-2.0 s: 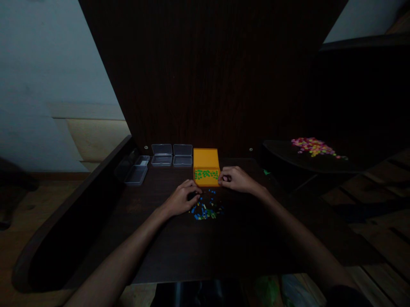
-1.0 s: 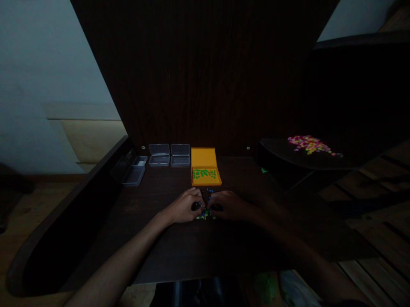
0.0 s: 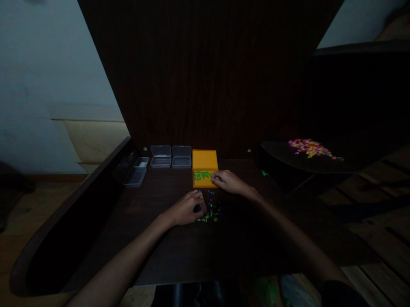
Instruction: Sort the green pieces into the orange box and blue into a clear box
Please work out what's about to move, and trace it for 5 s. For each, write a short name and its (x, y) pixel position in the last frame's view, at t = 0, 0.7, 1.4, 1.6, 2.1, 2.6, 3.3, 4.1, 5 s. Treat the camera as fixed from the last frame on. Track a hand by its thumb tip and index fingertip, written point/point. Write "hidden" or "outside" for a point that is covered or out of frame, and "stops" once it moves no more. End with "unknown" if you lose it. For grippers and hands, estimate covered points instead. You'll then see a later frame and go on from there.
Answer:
left hand: (204, 211)/(206, 213) (204, 211)/(205, 214) (202, 210)/(203, 213) (201, 210)/(203, 213) (202, 205)/(202, 209) (200, 182)/(202, 184) (204, 179)/(206, 177) (202, 179)/(204, 177) (205, 206)/(208, 207)
right hand: (213, 179)/(213, 183) (213, 179)/(211, 180) (215, 187)/(212, 188) (216, 202)/(214, 203) (216, 204)/(213, 208) (217, 181)/(215, 182) (217, 181)/(213, 181) (225, 185)/(221, 186) (219, 215)/(217, 214)

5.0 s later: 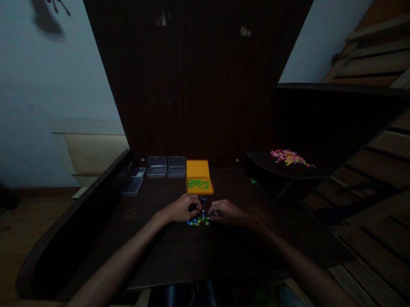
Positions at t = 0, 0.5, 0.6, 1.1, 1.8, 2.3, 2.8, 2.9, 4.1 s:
left hand: (198, 212)/(201, 212) (199, 220)/(201, 221) (199, 220)/(200, 221) (196, 223)/(200, 221) (197, 221)/(200, 221) (196, 192)/(197, 193) (193, 190)/(196, 190) (193, 189)/(196, 190) (187, 224)/(193, 225)
right hand: (211, 219)/(209, 219) (212, 219)/(208, 219) (211, 220)/(206, 220) (210, 221)/(205, 222) (209, 218)/(208, 221) (212, 188)/(211, 190) (212, 188)/(209, 190) (212, 188)/(209, 190) (210, 223)/(205, 224)

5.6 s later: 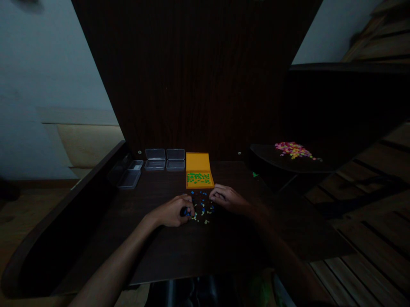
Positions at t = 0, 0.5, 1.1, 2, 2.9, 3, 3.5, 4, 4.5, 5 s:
small green piece: (210, 198) (212, 192) (208, 184) (199, 180) hidden hidden hidden hidden hidden hidden
small green piece: hidden hidden hidden (184, 187) (183, 185) (183, 185) (184, 183) (193, 179) (192, 182) (192, 183)
left hand: (188, 218)/(193, 218) (189, 218)/(194, 218) (187, 215)/(192, 213) (183, 189)/(186, 185) (182, 186)/(181, 179) stops
right hand: (211, 198)/(211, 200) (213, 193)/(213, 196) (208, 184)/(208, 187) (199, 182)/(197, 182) (185, 185)/(182, 185) (185, 185)/(182, 185) (186, 185)/(183, 185) (193, 180)/(191, 180) (192, 185)/(190, 183) (193, 184)/(191, 183)

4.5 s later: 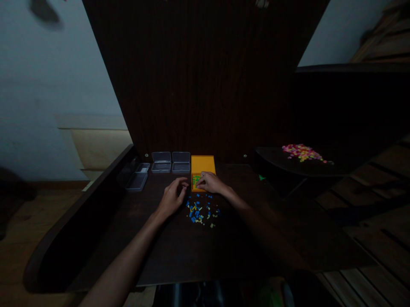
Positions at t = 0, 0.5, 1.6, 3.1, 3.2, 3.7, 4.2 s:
left hand: (185, 189)/(187, 181) (186, 189)/(188, 181) (189, 198)/(193, 197) (193, 212)/(197, 210) (192, 214)/(196, 213) (193, 215)/(197, 214) (185, 214)/(192, 213)
right hand: (198, 187)/(196, 186) (198, 186)/(196, 186) (217, 200)/(213, 200) (220, 200)/(213, 200) stops

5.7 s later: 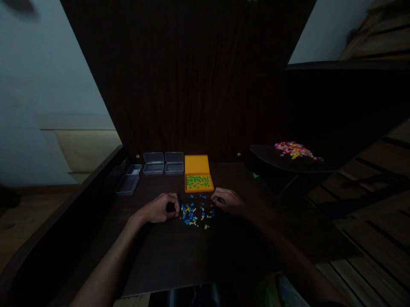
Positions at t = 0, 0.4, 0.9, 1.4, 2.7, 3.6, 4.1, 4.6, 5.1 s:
left hand: (177, 214)/(177, 215) (176, 216)/(177, 213) (174, 213)/(180, 207) (183, 203)/(188, 203) (189, 202)/(193, 201) (187, 202)/(189, 203) (188, 199)/(188, 204) (187, 199)/(189, 202) (184, 197)/(186, 201)
right hand: (215, 200)/(212, 202) (216, 201)/(212, 202) (216, 202)/(213, 203) (216, 204)/(213, 203) (217, 202)/(215, 203) (211, 201)/(207, 201) (204, 201)/(199, 200) stops

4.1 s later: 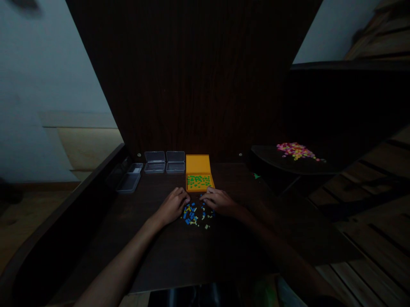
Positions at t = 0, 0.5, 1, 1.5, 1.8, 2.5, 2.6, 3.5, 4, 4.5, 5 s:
left hand: (189, 199)/(189, 203) (188, 198)/(190, 202) (185, 196)/(187, 201) (186, 198)/(188, 202) (191, 200)/(195, 198) (192, 201)/(197, 197) (193, 200)/(197, 197) (193, 201)/(195, 202) (195, 202)/(199, 196) stops

